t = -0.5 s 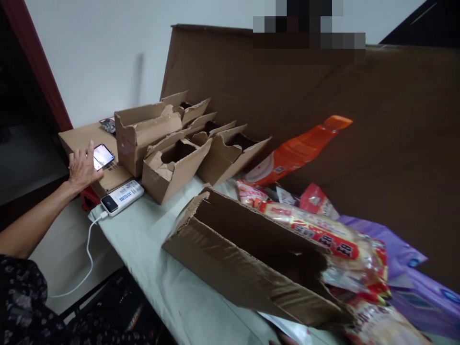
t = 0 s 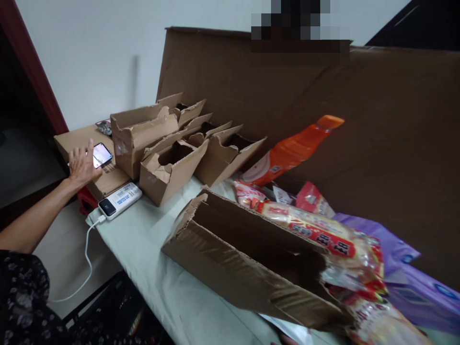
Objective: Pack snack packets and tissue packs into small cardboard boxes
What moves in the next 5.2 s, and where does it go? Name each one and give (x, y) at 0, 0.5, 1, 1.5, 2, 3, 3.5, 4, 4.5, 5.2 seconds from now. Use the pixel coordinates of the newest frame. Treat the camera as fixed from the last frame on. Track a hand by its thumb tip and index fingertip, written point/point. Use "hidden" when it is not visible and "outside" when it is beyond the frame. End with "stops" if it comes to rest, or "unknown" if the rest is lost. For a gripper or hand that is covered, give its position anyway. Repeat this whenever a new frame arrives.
small cardboard box: (248, 265) (248, 265) (255, 251) outside outside outside outside outside outside outside
large clear and red snack bag: (323, 244) (323, 244) (323, 244) (323, 244) (322, 227) outside outside outside outside hidden
left hand: (101, 166)/(91, 141) (106, 141)/(99, 127) (205, 230)/(217, 209) (179, 312)/(259, 334) (235, 326)/outside (242, 333)/(230, 330) (245, 338)/(240, 333) (225, 324)/(246, 341) (246, 329)/(301, 338) (265, 307)/(298, 286)

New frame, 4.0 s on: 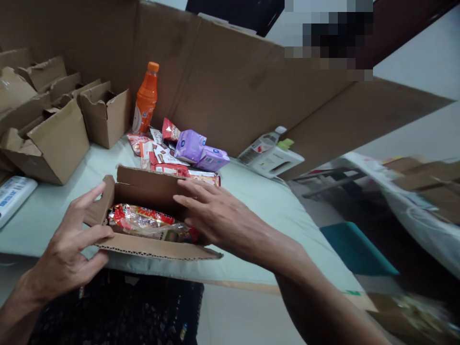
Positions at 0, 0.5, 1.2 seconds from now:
small cardboard box: (152, 217) (160, 214) (161, 214)
left hand: (101, 237)/(112, 236) (114, 230)/(129, 212) (128, 211)/(134, 188)
right hand: (191, 213)/(171, 200) (197, 217)/(181, 212) (188, 233)/(178, 200)

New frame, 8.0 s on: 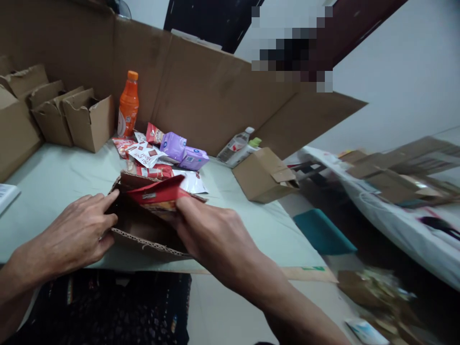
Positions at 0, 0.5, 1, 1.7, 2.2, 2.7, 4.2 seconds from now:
small cardboard box with clear tape: (151, 222) (159, 222) (168, 222) (155, 230) (162, 225) (150, 233) (155, 239)
red and cream snack packet: (158, 195) (147, 231) (172, 219) (172, 223) (171, 230) (157, 234) (158, 236)
white Super Meal pouch: (193, 182) (193, 182) (193, 180) (216, 179) (302, 156) (148, 212) (145, 221)
white Super Meal pouch: (147, 154) (147, 154) (147, 154) (147, 154) (147, 154) (147, 154) (218, 192)
left hand: (105, 228)/(106, 232) (126, 243)/(142, 234) (139, 254)/(162, 228) (139, 250)/(162, 229) (132, 243)/(147, 253) (135, 266)/(147, 264) (133, 272)/(144, 252)
right hand: (179, 218)/(173, 222) (150, 242)/(155, 250) (202, 186)/(196, 177) (229, 188)/(221, 185) (283, 197)/(292, 191) (176, 225)/(166, 223) (231, 212)/(227, 217)

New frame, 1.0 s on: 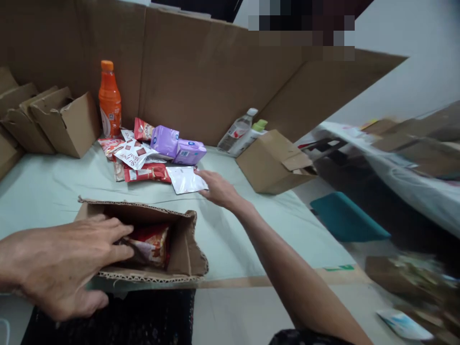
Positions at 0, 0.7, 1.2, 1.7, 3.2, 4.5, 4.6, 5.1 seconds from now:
small cardboard box with clear tape: (147, 242) (137, 250) (144, 244) (131, 254) (138, 259) (131, 253) (130, 252) (124, 243)
red and cream snack packet: (147, 243) (152, 244) (148, 257) (131, 263) (125, 272) stops
white Super Meal pouch: (187, 179) (211, 179) (312, 163) (126, 229) (112, 250) stops
white Super Meal pouch: (134, 154) (134, 154) (134, 154) (134, 154) (196, 213) (121, 226) (117, 226) (123, 232)
left hand: (110, 290)/(139, 252) (112, 282)/(148, 245) (105, 273)/(127, 280) (112, 299)/(127, 294) (111, 303)/(126, 276) (113, 306)/(123, 276) (115, 303)/(126, 271) (59, 279)/(82, 265)
right hand: (198, 186)/(191, 175) (227, 188)/(218, 185) (290, 219)/(302, 214) (161, 242)/(151, 239) (217, 238)/(211, 247) (135, 234)/(132, 231) (132, 240)/(128, 232) (182, 253)/(170, 250)

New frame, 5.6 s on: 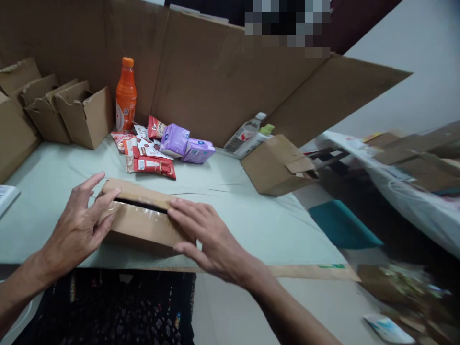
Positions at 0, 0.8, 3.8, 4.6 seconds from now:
small cardboard box with clear tape: (144, 218) (211, 213) (327, 210) (327, 210)
small cardboard box with torn flaps: (86, 116) (86, 116) (151, 229) (162, 221)
purple tissue pack: (198, 150) (198, 150) (219, 171) (142, 223)
left hand: (109, 210)/(121, 193) (148, 215)/(157, 193) (102, 218)/(118, 222) (104, 231)/(117, 239)
right hand: (176, 242)/(167, 205) (247, 238)/(242, 211) (210, 211)/(204, 176) (159, 241)/(140, 211)

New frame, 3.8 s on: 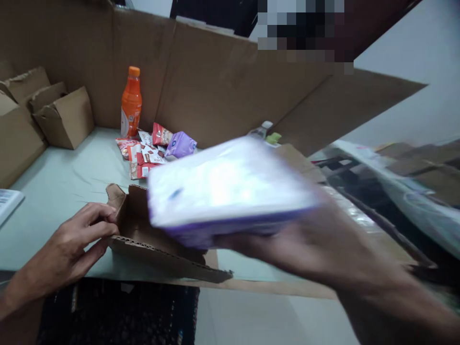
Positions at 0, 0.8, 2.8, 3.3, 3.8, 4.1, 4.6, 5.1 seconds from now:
small cardboard box with torn flaps: (155, 241) (165, 235) (176, 234) (178, 236) (173, 223) (173, 223) (164, 224) (161, 224)
purple tissue pack: (230, 192) (146, 235) (153, 217) (154, 224) (152, 224) (146, 223) (146, 223) hidden
purple tissue pack: (181, 146) (181, 146) (184, 151) (208, 153) (195, 225) (173, 227) (181, 227) hidden
left hand: (106, 230)/(121, 235) (107, 243)/(120, 252) (146, 239)/(151, 244) (131, 250)/(141, 246) (136, 245)/(133, 245) (134, 248)/(132, 244) (112, 231)/(122, 202) (126, 216)/(133, 193)
right hand: (218, 229)/(212, 191) (162, 254)/(144, 220) (190, 152)/(192, 144) (208, 152)/(225, 130) (199, 233)/(191, 199) (178, 237)/(166, 206) (217, 243)/(199, 238) (192, 245)/(182, 209)

